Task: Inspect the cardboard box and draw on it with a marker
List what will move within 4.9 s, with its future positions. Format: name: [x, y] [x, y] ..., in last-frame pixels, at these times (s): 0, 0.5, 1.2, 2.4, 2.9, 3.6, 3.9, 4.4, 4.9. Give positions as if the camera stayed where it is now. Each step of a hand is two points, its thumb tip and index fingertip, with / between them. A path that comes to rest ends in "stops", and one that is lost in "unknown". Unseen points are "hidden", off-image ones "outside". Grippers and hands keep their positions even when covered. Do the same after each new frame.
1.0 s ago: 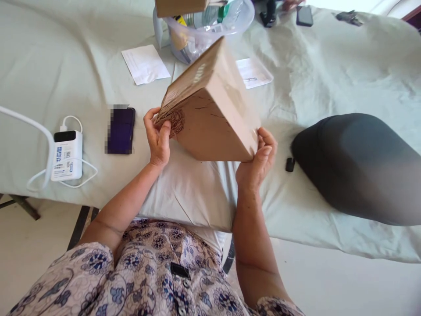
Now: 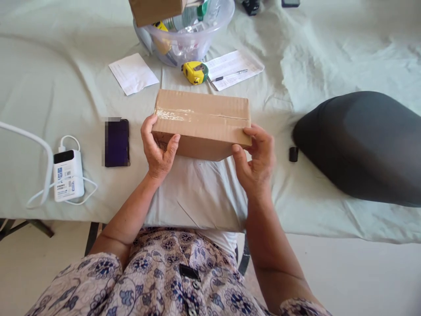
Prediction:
brown cardboard box with marker scribbles: [202, 124] [198, 123] [201, 122] [199, 114] [189, 108] [201, 113] [199, 115] stops
left hand: [176, 140]/[155, 117] [180, 140]/[160, 119] [175, 137]/[164, 117] [189, 152]/[193, 132] [172, 140]/[173, 120] [165, 132]/[167, 131] [181, 136]/[166, 120] [181, 135]/[168, 123] [188, 140]/[174, 124]
right hand: [233, 148]/[242, 131] [215, 145]/[230, 123] [241, 142]/[239, 129] [242, 131]/[235, 131] [197, 149]/[202, 140] [213, 143]/[215, 132] [209, 145]/[208, 136] [212, 141]/[218, 127] [212, 143]/[213, 135]

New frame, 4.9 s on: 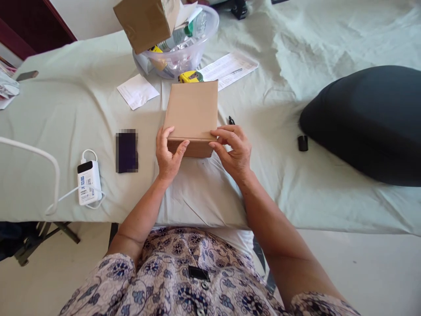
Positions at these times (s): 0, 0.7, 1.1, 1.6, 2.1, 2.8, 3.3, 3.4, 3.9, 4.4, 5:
brown cardboard box with marker scribbles: [191, 118] [190, 116] [192, 115] [189, 111] [192, 112] [197, 113] [199, 117] [200, 117] [202, 120] [201, 121] [197, 114]
left hand: [186, 142]/[173, 129] [189, 148]/[171, 133] [194, 150]/[175, 131] [194, 152]/[169, 132] [183, 154]/[165, 133] [179, 145]/[166, 129] [161, 141]/[163, 129] [160, 139]/[161, 124] [162, 145]/[159, 114] [170, 138]/[164, 119] [176, 146]/[167, 138]
right hand: [208, 142]/[209, 134] [210, 148]/[210, 131] [205, 152]/[203, 136] [201, 156]/[192, 143] [201, 159]/[189, 147] [197, 166]/[192, 144] [223, 134]/[233, 111] [231, 130]/[235, 112] [235, 127]/[237, 119] [235, 128]/[236, 115] [225, 139]/[225, 136]

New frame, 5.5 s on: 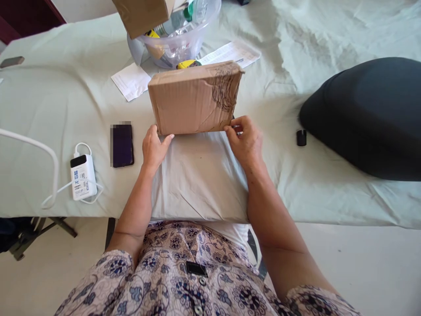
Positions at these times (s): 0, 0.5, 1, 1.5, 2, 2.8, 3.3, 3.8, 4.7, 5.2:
brown cardboard box with marker scribbles: [195, 98] [196, 102] [194, 110] [191, 115] [186, 114] [183, 111] [182, 106] [189, 106] [181, 109] [185, 113]
left hand: [170, 136]/[160, 134] [186, 132]/[156, 129] [179, 130]/[159, 117] [188, 132]/[167, 128] [172, 128]/[169, 119] [210, 151]/[205, 131] [184, 139]/[189, 134] [176, 137]/[187, 133] [183, 135]/[185, 129] [190, 137]/[193, 136]
right hand: [223, 129]/[226, 127] [201, 133]/[229, 120] [212, 128]/[228, 117] [202, 134]/[220, 119] [212, 130]/[210, 125] [212, 137]/[202, 130] [208, 134]/[203, 120] [214, 130]/[217, 111] [196, 143]/[194, 130] [195, 140]/[195, 133]

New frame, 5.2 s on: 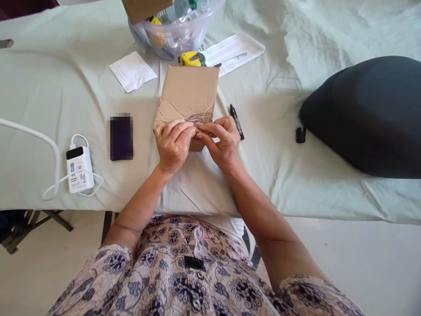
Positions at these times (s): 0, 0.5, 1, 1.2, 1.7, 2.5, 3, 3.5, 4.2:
black marker: [236, 121] [236, 121] [236, 121] [236, 121] [236, 121] [238, 113] [229, 135] [226, 142] [255, 131]
left hand: [192, 130]/[195, 130] [189, 127]/[189, 124] [185, 124]/[187, 118] [185, 122]/[187, 119] [186, 122]/[186, 119] [181, 122]/[187, 118] [183, 123]/[186, 117] [183, 123]/[185, 119] [177, 124]/[184, 119]
right hand: [197, 134]/[197, 127] [199, 131]/[200, 123] [196, 127]/[203, 114] [199, 122]/[202, 117] [204, 121]/[202, 112] [239, 116]/[230, 110] [221, 139]/[218, 128] [213, 135]/[211, 138] [248, 120]/[238, 126]

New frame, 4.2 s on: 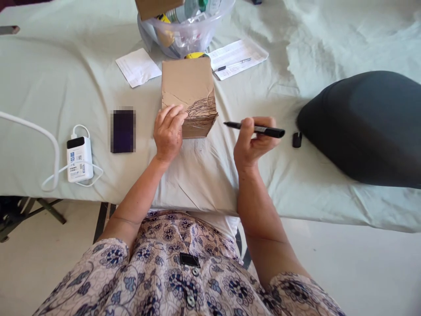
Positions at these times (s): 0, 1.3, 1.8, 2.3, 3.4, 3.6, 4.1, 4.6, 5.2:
brown cardboard box with marker scribbles: [188, 97] [192, 98] [192, 98] [192, 98] [192, 98] [192, 98] [192, 98] [190, 88] [193, 84]
black marker: [255, 129] [239, 110] stops
black smartphone: [123, 131] [121, 123] [191, 143] [203, 135] [119, 135] [120, 137] [121, 141] stops
left hand: [180, 119]/[187, 116] [132, 136]/[105, 118] [204, 161]/[167, 134] [214, 155]/[179, 125] [132, 149]/[104, 129] [133, 149]/[108, 131] [201, 120]/[182, 92] [188, 114]/[190, 106] [174, 113]/[178, 99]
right hand: [249, 119]/[239, 126] [240, 113]/[244, 104] [209, 181]/[192, 158] [207, 179]/[208, 177] [226, 126]/[222, 123] [233, 116]/[230, 117] [234, 114]/[219, 114] [207, 129]/[207, 115] [214, 125]/[216, 110]

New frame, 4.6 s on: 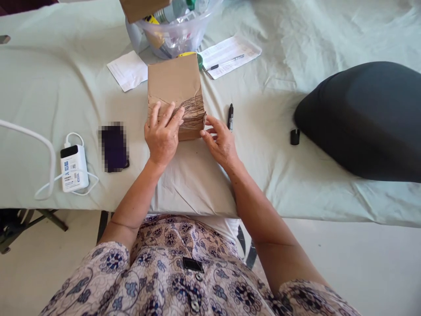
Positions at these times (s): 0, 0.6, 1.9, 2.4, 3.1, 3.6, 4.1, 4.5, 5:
brown cardboard box with marker scribbles: [176, 95] [176, 92] [184, 87] [192, 87] [190, 85] [201, 89] [188, 91] [202, 109] [211, 112]
left hand: [180, 117]/[182, 108] [165, 118]/[169, 103] [170, 115]/[153, 107] unknown
right hand: [200, 132]/[201, 117] [207, 127]/[209, 111] [192, 135]/[186, 128] [187, 137]/[191, 124] [186, 137]/[185, 130] [206, 123]/[210, 114] [233, 112]/[228, 112] [249, 106]/[243, 127] [267, 107]/[248, 116]

